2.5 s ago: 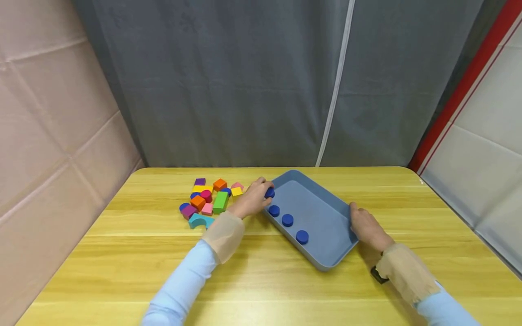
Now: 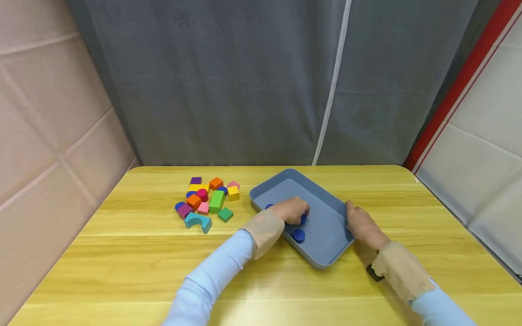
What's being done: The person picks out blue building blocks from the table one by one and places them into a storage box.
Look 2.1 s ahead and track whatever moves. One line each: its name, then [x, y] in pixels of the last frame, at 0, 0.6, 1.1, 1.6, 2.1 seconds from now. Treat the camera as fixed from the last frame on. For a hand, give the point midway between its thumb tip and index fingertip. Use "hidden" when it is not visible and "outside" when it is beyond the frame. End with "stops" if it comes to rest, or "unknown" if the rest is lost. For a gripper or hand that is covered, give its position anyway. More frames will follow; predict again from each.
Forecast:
left hand: [304, 219] [302, 223] [302, 221] [298, 212] [286, 199]

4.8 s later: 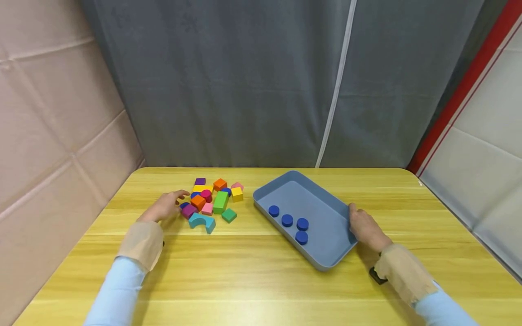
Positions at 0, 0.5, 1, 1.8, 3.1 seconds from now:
blue round block: [184, 206] [183, 207] [183, 208] [179, 209] [195, 194]
left hand: [181, 203] [184, 210] [185, 212] [181, 214] [198, 196]

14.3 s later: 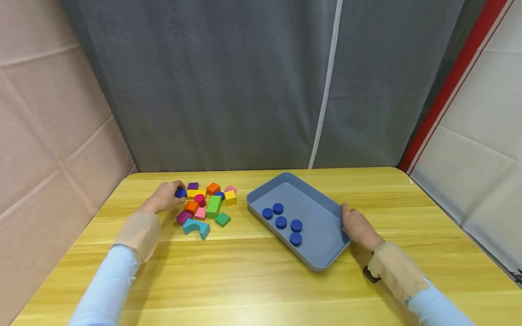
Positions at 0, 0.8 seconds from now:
blue round block: [181, 193] [201, 189]
left hand: [183, 195] [203, 190]

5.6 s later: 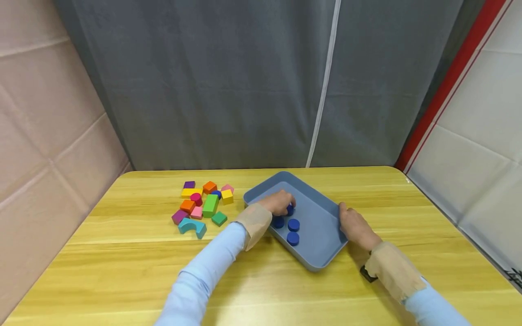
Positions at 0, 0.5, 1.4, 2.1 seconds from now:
left hand: [291, 210] [291, 208] [276, 197] [253, 189]

